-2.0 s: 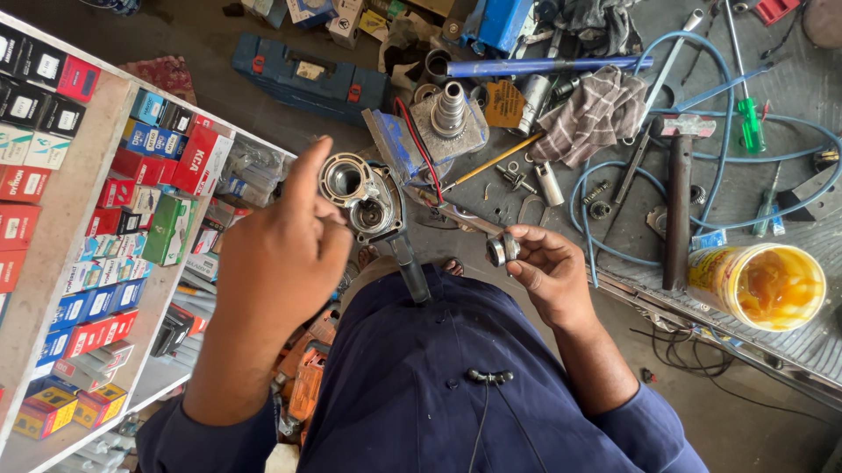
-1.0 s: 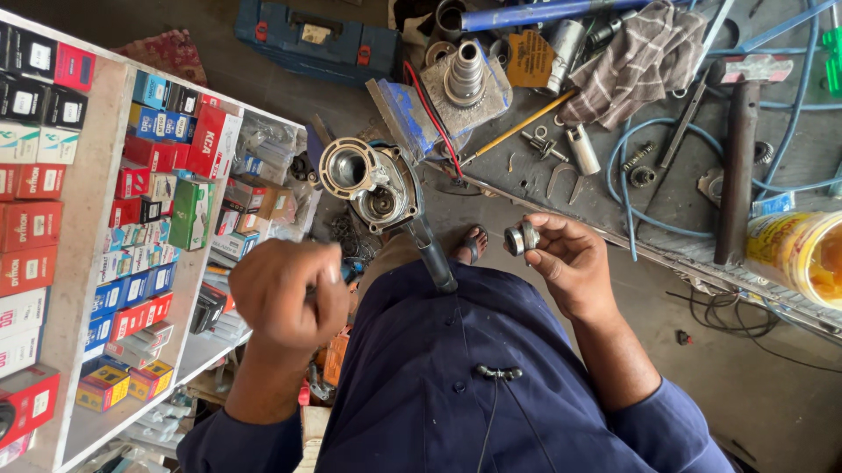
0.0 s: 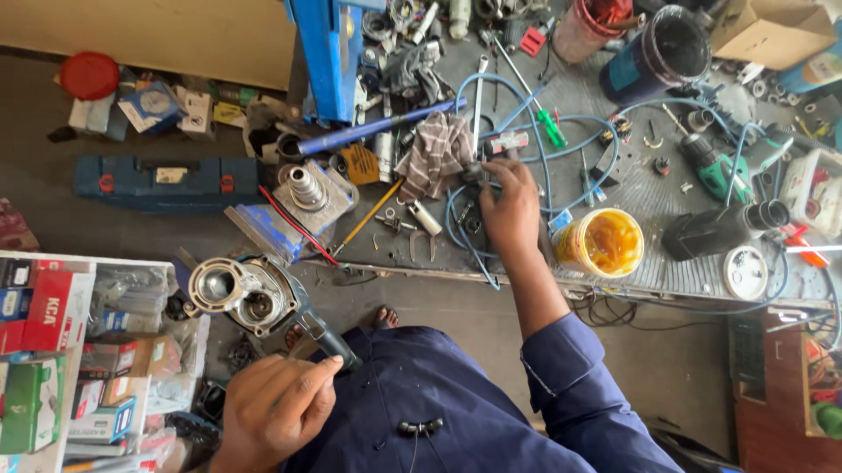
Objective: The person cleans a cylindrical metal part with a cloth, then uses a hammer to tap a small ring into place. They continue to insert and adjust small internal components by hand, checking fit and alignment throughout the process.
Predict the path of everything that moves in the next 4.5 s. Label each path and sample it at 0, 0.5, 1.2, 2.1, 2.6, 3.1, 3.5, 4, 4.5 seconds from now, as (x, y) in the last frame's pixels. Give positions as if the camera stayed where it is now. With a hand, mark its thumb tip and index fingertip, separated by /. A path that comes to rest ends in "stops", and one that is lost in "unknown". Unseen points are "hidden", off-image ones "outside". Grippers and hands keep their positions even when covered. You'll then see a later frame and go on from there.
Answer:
striped cloth rag: (435, 152) (474, 122) (448, 327) (441, 312) (421, 274) (441, 131) stops
red-headed hammer: (509, 151) (509, 151) (509, 151) (509, 151) (509, 151) (509, 151) (516, 180) (537, 149) (573, 101)
steel punch rod: (482, 194) (482, 194) (482, 194) (482, 194) (459, 223) (433, 256) (410, 285) (193, 368) (193, 325)
left hand: (323, 370)/(334, 357) (368, 362)/(373, 342) (456, 399)/(475, 306) (450, 314)/(455, 314) (426, 260)/(433, 251) (493, 209)/(509, 182) (426, 303)/(421, 284) (189, 387)/(163, 377) (157, 345)/(131, 330)
right hand: (484, 184)/(489, 159) (495, 132)/(505, 114) (477, 302)/(486, 280) (480, 440)/(426, 366) (474, 189)/(492, 169) (521, 187)/(524, 184) (495, 170)/(514, 128) (503, 137)/(514, 113) (559, 109)/(592, 65)

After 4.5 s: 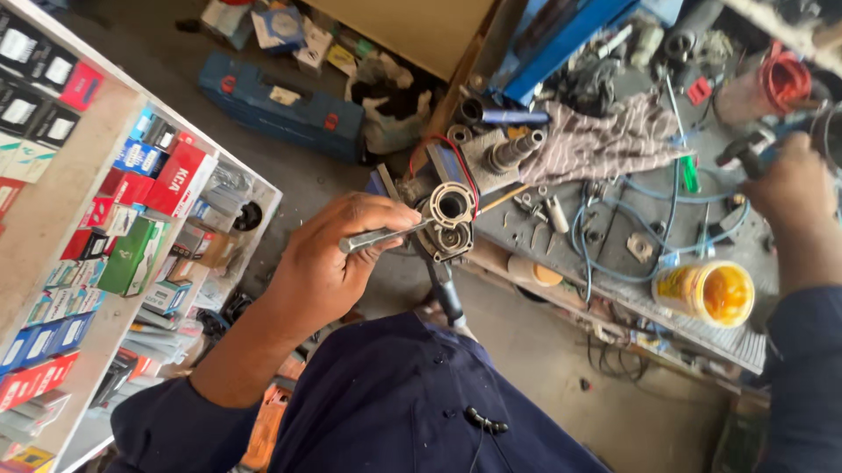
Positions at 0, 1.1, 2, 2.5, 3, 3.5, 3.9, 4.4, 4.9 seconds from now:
red-headed hammer: (753, 158) (756, 220) (587, 215) (546, 227) (531, 234) (559, 271) (554, 220) (563, 237) (581, 258)
steel punch rod: (384, 235) (429, 232) (432, 237) hidden hidden hidden hidden hidden hidden
left hand: (399, 239)/(404, 219) (430, 244)/(434, 218) (434, 241)/(432, 217) (434, 237)/(423, 207) (416, 234)/(413, 217) (425, 242)/(424, 222) (432, 238)/(423, 215) (417, 241)/(413, 218) (418, 251)/(420, 204)
right hand: (732, 161)/(788, 132) (726, 241)/(720, 239) (576, 277)/(600, 208) (549, 282)/(563, 209) (539, 283)/(550, 211) (549, 307)/(577, 219) (558, 290)/(582, 207) (558, 300)/(582, 204) (565, 319)/(596, 211)

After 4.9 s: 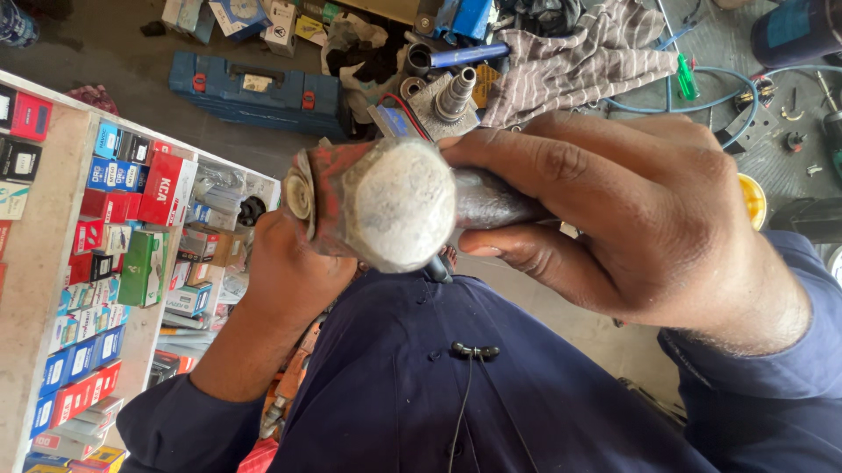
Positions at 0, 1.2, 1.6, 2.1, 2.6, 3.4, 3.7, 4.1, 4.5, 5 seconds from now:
red-headed hammer: (401, 204) (377, 245) (427, 136) (446, 141) (413, 178) (537, 139) (551, 167) (549, 177) (560, 165) (572, 161)
steel punch rod: hidden hidden hidden hidden hidden (389, 257) (448, 252) (445, 217) (444, 209) (449, 208)
left hand: (366, 219)/(349, 169) (349, 214)/(357, 186) (364, 206)/(351, 183) (377, 207)/(352, 203) (349, 214)/(346, 201) (390, 248)/(396, 233) (446, 261)/(473, 220) (459, 232)/(485, 180) (461, 222)/(475, 194) (459, 217)/(469, 192)
right hand: (463, 270)/(469, 141) (432, 266)/(431, 153) (483, 240)/(506, 148) (493, 236)/(535, 124) (469, 256)/(488, 139) (545, 214)/(555, 167) (557, 207)/(534, 191) (557, 211)/(538, 203) (573, 204)/(557, 200) (591, 200)/(580, 193)

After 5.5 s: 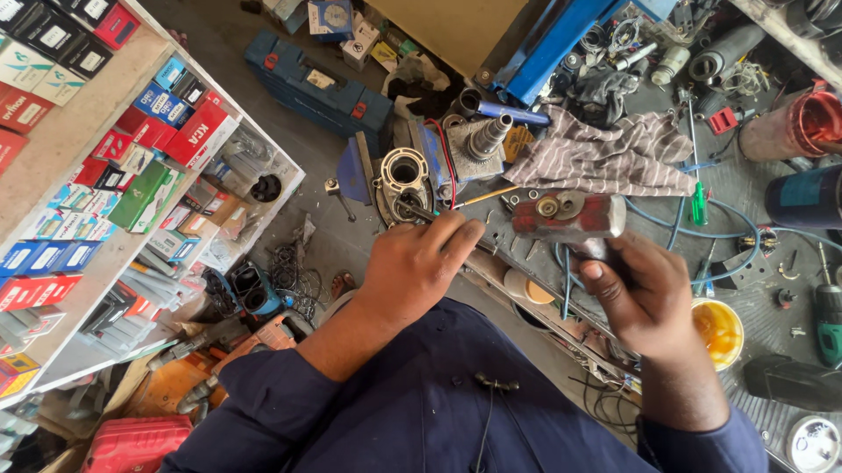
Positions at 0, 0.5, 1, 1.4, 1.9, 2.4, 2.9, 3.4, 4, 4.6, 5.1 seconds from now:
red-headed hammer: (574, 223) (585, 236) (533, 249) (541, 253) (568, 235) (578, 233) (567, 254) (565, 255) (539, 249) (511, 283) (506, 306)
steel punch rod: (445, 230) (448, 227) (446, 224) (447, 225) (458, 259) (367, 216) (394, 206) (325, 199) (296, 193) (262, 200) (302, 261)
left hand: (457, 246)/(473, 223) (456, 246)/(473, 221) (455, 244)/(468, 219) (455, 240)/(468, 221) (461, 276)/(478, 258) (398, 208)/(371, 209) (395, 209)/(377, 199) (368, 201)/(361, 192) (287, 170)/(299, 174) (302, 194)/(286, 205) (310, 225)/(315, 234)
right hand: (586, 264)/(588, 242) (618, 280)/(628, 229) (576, 289)/(574, 244) (567, 290)/(570, 251) (592, 281)/(599, 242) (580, 273)/(569, 248) (575, 288)/(560, 263) (574, 290)/(559, 264) (542, 281)/(531, 257) (497, 310)/(496, 290) (478, 336)/(498, 311)

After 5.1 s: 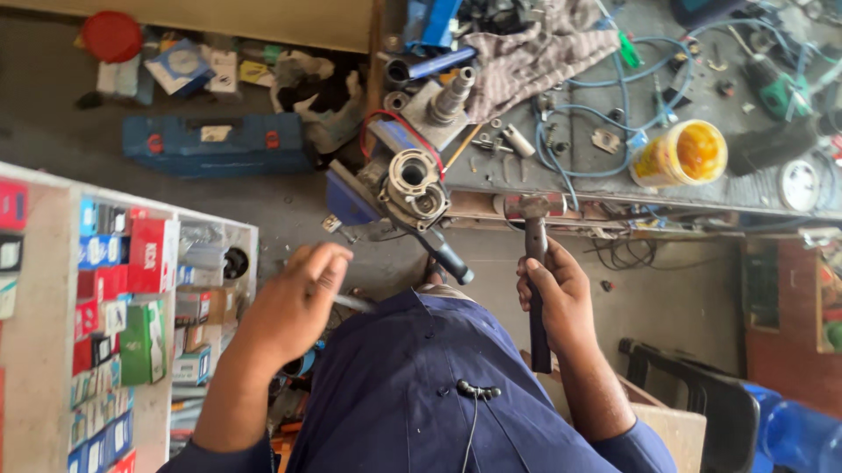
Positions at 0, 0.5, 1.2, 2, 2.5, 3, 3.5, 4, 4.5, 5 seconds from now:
red-headed hammer: (534, 226) (572, 192) (588, 53) (581, 61) stops
steel punch rod: (345, 301) (503, 217) (540, 79) stops
gray sandpaper sheet: hidden hidden hidden (558, 112) (479, 237) (410, 280) (427, 283) (430, 245) (489, 185) (510, 75)
small scrap of sandpaper: hidden hidden hidden hidden hidden hidden hidden (469, 251) (564, 147) (556, 155)
left hand: (341, 265)/(343, 270) (537, 238)/(524, 212) (493, 62)/(480, 47) (581, 144)/(590, 103) (500, 242)/(479, 214) (432, 280)/(420, 258) (449, 281)/(441, 275) (459, 235)/(455, 236) (507, 164)/(490, 152) (558, 168)/(552, 157)
right hand: (531, 264)/(531, 234) (567, 236)/(581, 192) (570, 105)/(575, 52) (582, 123)/(560, 112) (506, 220)/(495, 218) (447, 276)/(440, 261) (454, 285)/(461, 275) (483, 260)/(479, 253) (569, 136)/(557, 141) (553, 163)/(549, 159)

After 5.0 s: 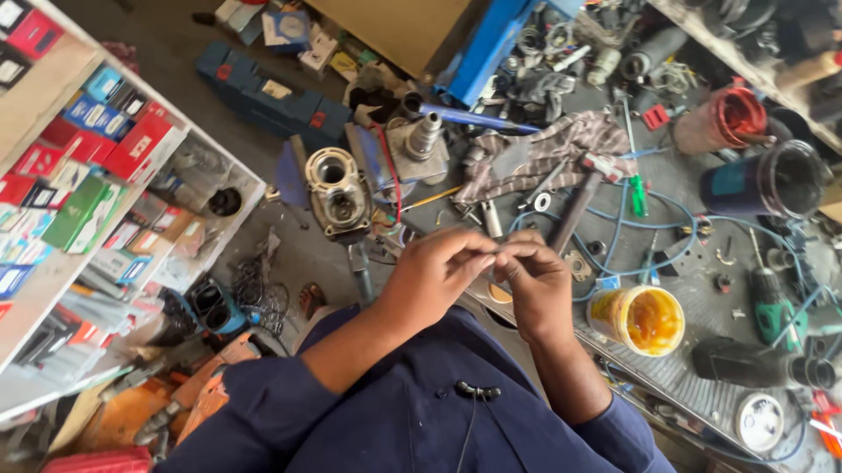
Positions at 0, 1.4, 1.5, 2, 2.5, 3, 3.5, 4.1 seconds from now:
small scrap of sandpaper: (499, 250) hidden hidden (310, 215) (321, 213) (324, 217) (325, 214) hidden
left hand: (487, 260)/(489, 248) (304, 237)/(315, 219) (308, 242)/(323, 215) (312, 219)/(310, 202) (323, 214)/(310, 199) (319, 217)/(316, 204) (316, 224)/(317, 203) (314, 223)/(320, 206)
right hand: (499, 257)/(497, 252) (332, 248)/(355, 182) (331, 246)/(354, 181) (329, 247)/(354, 182) (334, 249)/(362, 182) (326, 250)/(334, 216) (328, 264)/(335, 215) (320, 272)/(335, 209)

